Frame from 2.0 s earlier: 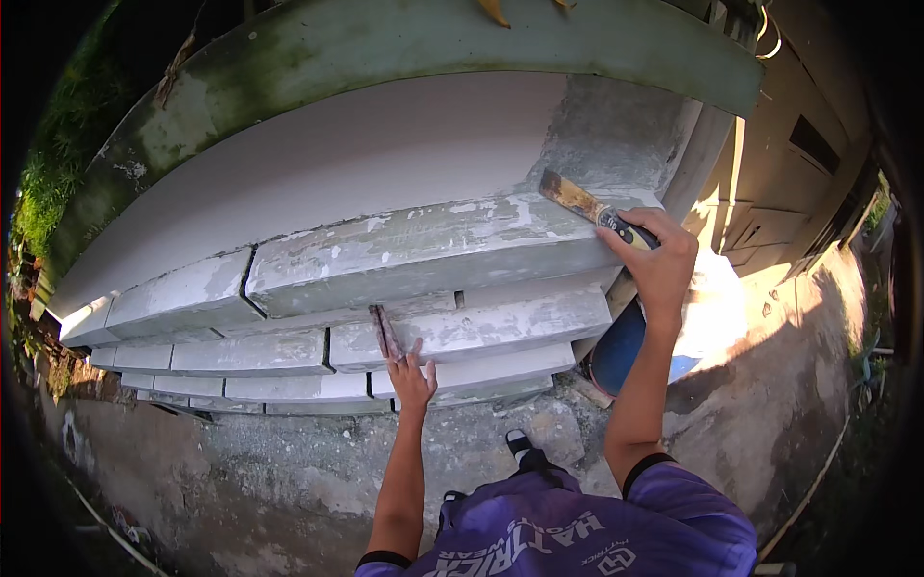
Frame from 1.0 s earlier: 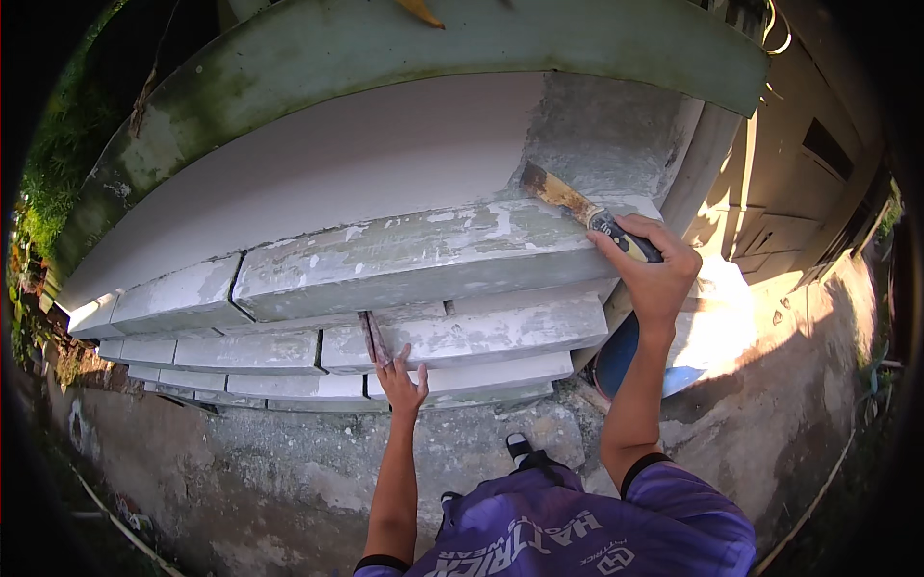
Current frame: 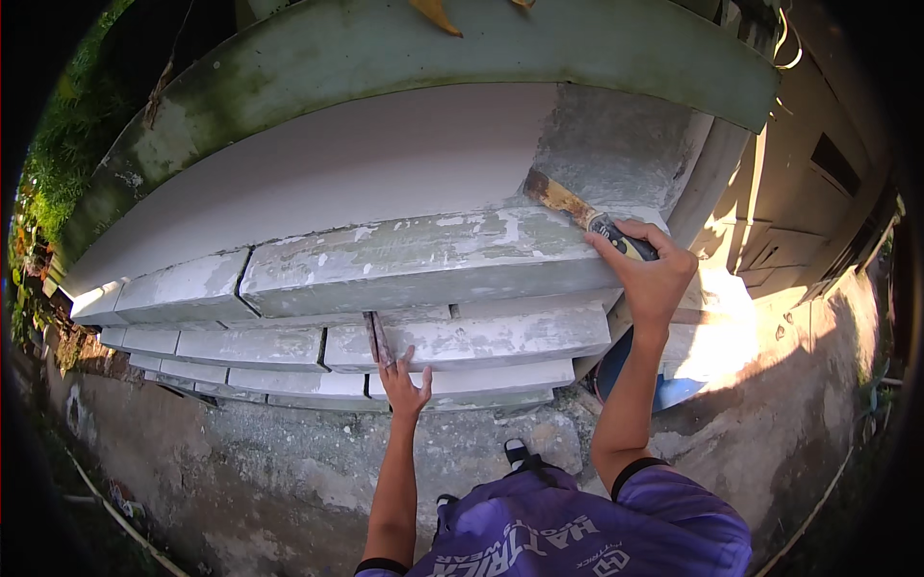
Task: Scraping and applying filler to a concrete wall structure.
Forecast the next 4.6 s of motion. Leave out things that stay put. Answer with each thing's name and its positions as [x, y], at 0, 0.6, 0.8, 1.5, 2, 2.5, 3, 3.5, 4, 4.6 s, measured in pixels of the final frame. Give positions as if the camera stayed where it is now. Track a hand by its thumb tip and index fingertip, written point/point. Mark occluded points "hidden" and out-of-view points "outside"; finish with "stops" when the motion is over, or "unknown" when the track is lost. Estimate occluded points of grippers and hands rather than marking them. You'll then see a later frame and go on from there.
rusty putty knife with black and yellow handle: [588, 216] [595, 231] [587, 221] [602, 277] [659, 331] [691, 340] [719, 350] [733, 386] [728, 444] [672, 363]
folded reddish sandpaper: [378, 340] [379, 341] [382, 340] [351, 372] [316, 404] [353, 242] [443, 192] [639, 203] [636, 355] [410, 431]
left hand: [426, 368]/[408, 349] [423, 370]/[409, 352] [427, 370]/[410, 350] [393, 394]/[375, 379] [353, 428]/[325, 416] [473, 275]/[402, 240] [582, 261]/[490, 215] [693, 301]/[648, 246] [628, 399]/[627, 389] [424, 468]/[434, 456]
right hand: [598, 241]/[620, 232] [605, 252]/[628, 243] [597, 245]/[618, 239] [609, 308]/[638, 300] [649, 355]/[673, 353] [684, 364]/[703, 360] [711, 371]/[724, 369] [720, 410]/[735, 409] [712, 468]/[726, 470] [661, 404]/[673, 377]

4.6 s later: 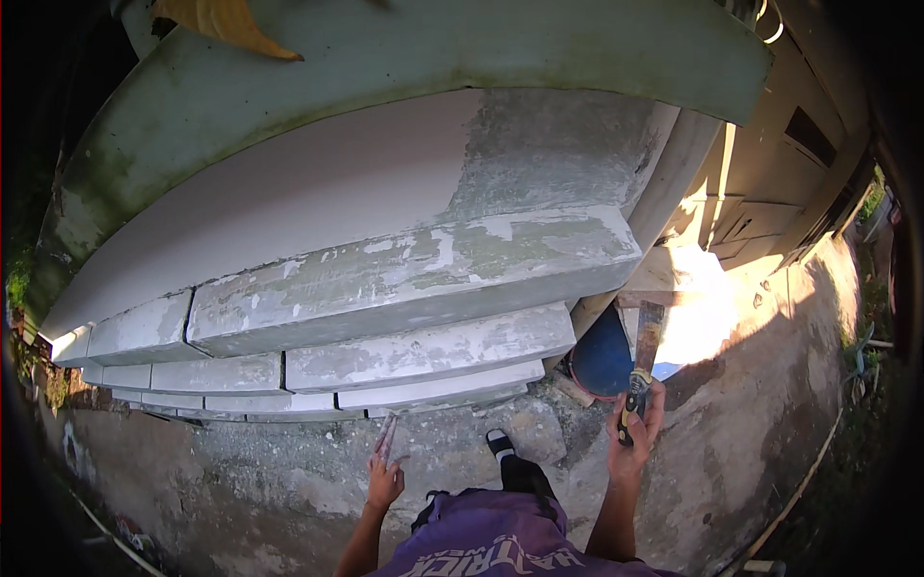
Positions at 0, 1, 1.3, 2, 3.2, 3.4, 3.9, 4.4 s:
rusty putty knife with black and yellow handle: [642, 368] [551, 219] [546, 213] [549, 203] [592, 200] [558, 188] [592, 197] [564, 174]
folded reddish sandpaper: [385, 439] [363, 450] [365, 444] [368, 442] [382, 429] [388, 421] [384, 432] [376, 433]
left hand: [404, 474]/[412, 462] [395, 472]/[391, 461] [398, 468]/[395, 457] [399, 470]/[400, 460] [409, 461]/[410, 449] [413, 453]/[416, 442] [405, 465]/[409, 454] [401, 466]/[404, 455]
right hand: [632, 414]/[645, 381] [578, 248]/[588, 226] [568, 243]/[581, 217] [570, 232]/[589, 207] [605, 230]/[628, 205] [579, 216]/[603, 188] [604, 227]/[629, 202] [584, 203]/[610, 176]

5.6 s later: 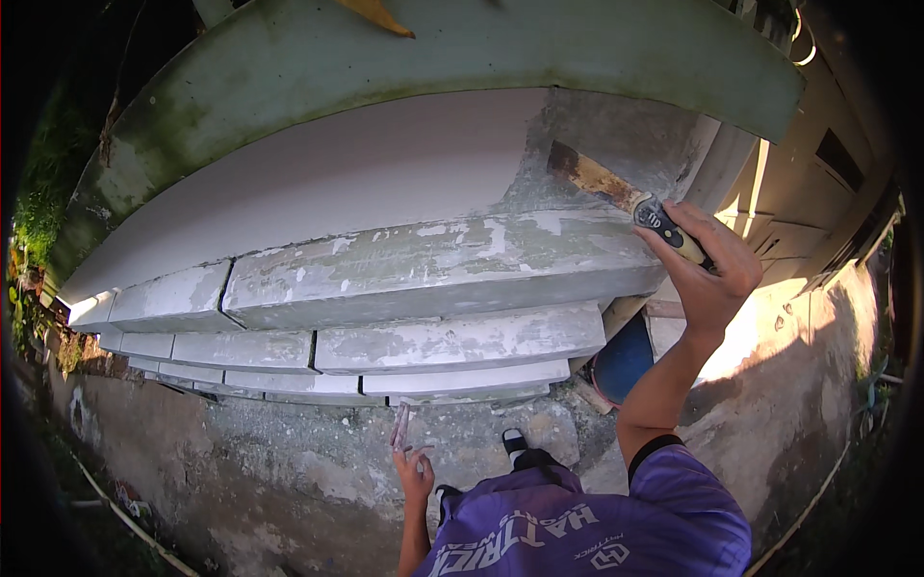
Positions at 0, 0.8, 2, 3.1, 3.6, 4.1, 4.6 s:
rusty putty knife with black and yellow handle: [635, 203] [605, 190] [657, 301] [732, 382] [704, 477] [577, 408] [463, 482]
folded reddish sandpaper: hidden [395, 438] [340, 385] [664, 225] [581, 353] [401, 448] [375, 529]
right hand: [648, 230]/[670, 207] [626, 215]/[649, 190] [649, 338]/[657, 319] [712, 414]/[723, 399] [682, 500]/[697, 491] [571, 446]/[587, 425] [489, 494]/[479, 495]

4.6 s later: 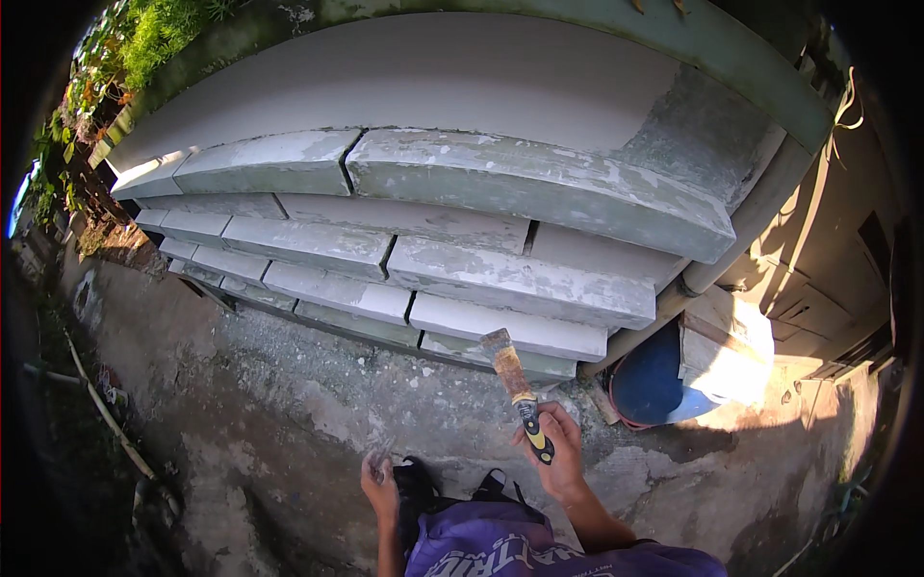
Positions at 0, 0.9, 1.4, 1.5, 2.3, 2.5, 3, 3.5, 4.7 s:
rusty putty knife with black and yellow handle: [521, 397] [502, 409] [600, 446] [626, 449] [696, 412] [698, 405] [705, 396] [704, 386] [694, 394]
folded reddish sandpaper: [381, 457] [331, 348] [454, 183] [521, 157] [567, 110] [563, 116] [661, 90] [666, 120] [650, 138]
left hand: [385, 462]/[374, 451] [313, 368]/[314, 345] [434, 283]/[445, 233] [484, 240]/[520, 199] [551, 162]/[602, 134] [536, 157]/[593, 136] [644, 136]/[691, 123] [644, 147]/[684, 144] [616, 153]/[654, 154]
right hand: [545, 412]/[530, 416] [508, 431]/[501, 432] [598, 469]/[590, 469] [624, 473]/[614, 470] [697, 431]/[690, 432] [699, 423]/[693, 424] [707, 417]/[700, 415] [705, 408]/[698, 406] [697, 412]/[690, 413]

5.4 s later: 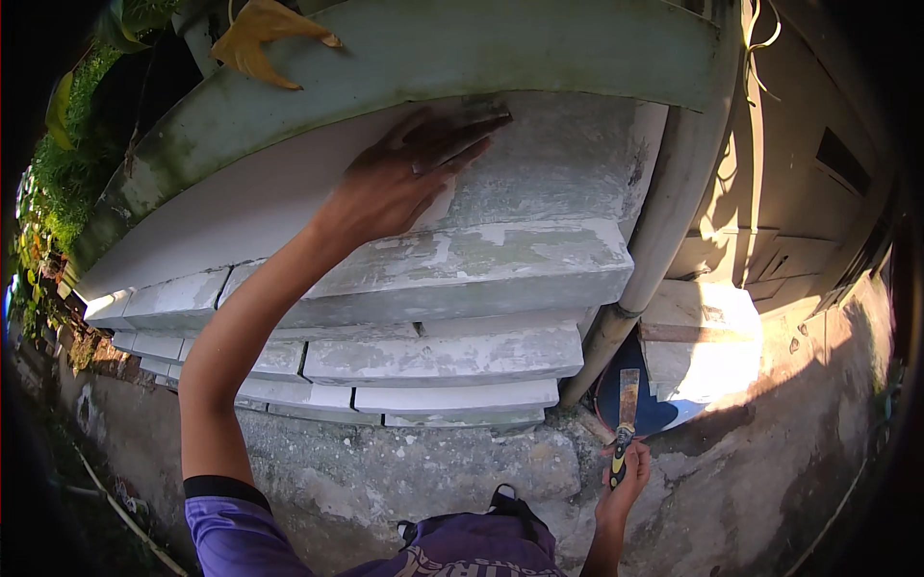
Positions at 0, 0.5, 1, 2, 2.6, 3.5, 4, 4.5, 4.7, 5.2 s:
rusty putty knife with black and yellow handle: [625, 427] [631, 414] [536, 406] [679, 374] [548, 452] [549, 264] [586, 243] [584, 251] [535, 238] [541, 237]
folded reddish sandpaper: [462, 138] [333, 255] [279, 436] [272, 392] [320, 391] [355, 368] [355, 367] [358, 368] stops
left hand: [436, 181]/[481, 145] [342, 312]/[358, 266] [315, 449]/[304, 434] [298, 416]/[297, 403] [343, 426]/[344, 407] [380, 393]/[373, 365] stops
right hand: [636, 444]/[630, 446] [621, 439]/[630, 433] [529, 435]/[541, 427] [663, 410]/[685, 374] [522, 476]/[541, 470] [562, 296]/[584, 265] [592, 264]/[614, 246] [591, 270]/[616, 255] [543, 252]/[573, 239] [549, 245]/[580, 240]

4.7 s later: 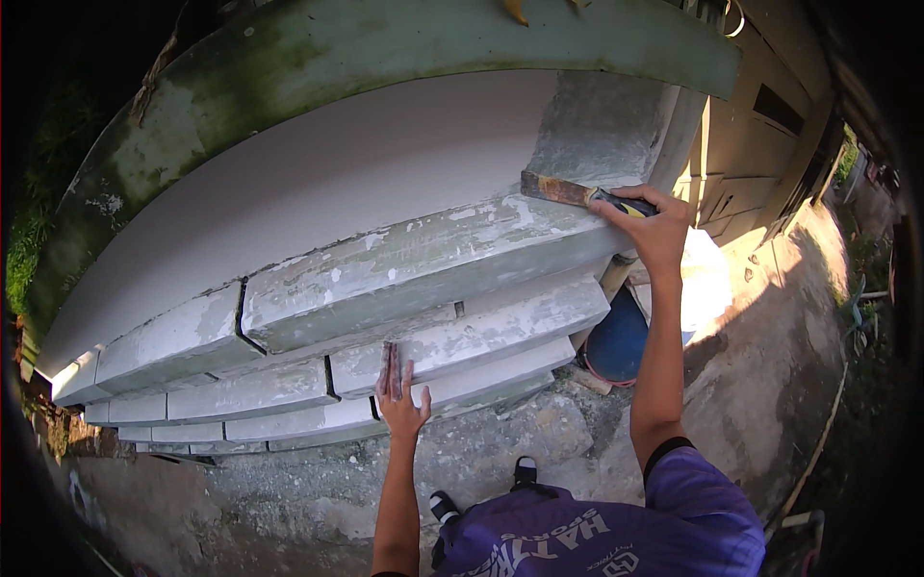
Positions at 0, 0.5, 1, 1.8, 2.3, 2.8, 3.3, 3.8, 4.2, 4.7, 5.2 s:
rusty putty knife with black and yellow handle: [588, 196] [590, 195] [593, 197] [642, 202] [638, 198] [611, 205] [585, 208] [582, 207] [564, 239] [567, 234] [548, 247]
right hand: [600, 207]/[619, 194] [602, 201]/[622, 195] [604, 200]/[623, 194] [654, 211]/[672, 208] [650, 205]/[668, 204] [622, 211]/[642, 207] [595, 216]/[617, 210] [591, 227]/[616, 224] [573, 281]/[595, 255] [577, 268]/[583, 239] [518, 287]/[533, 286]

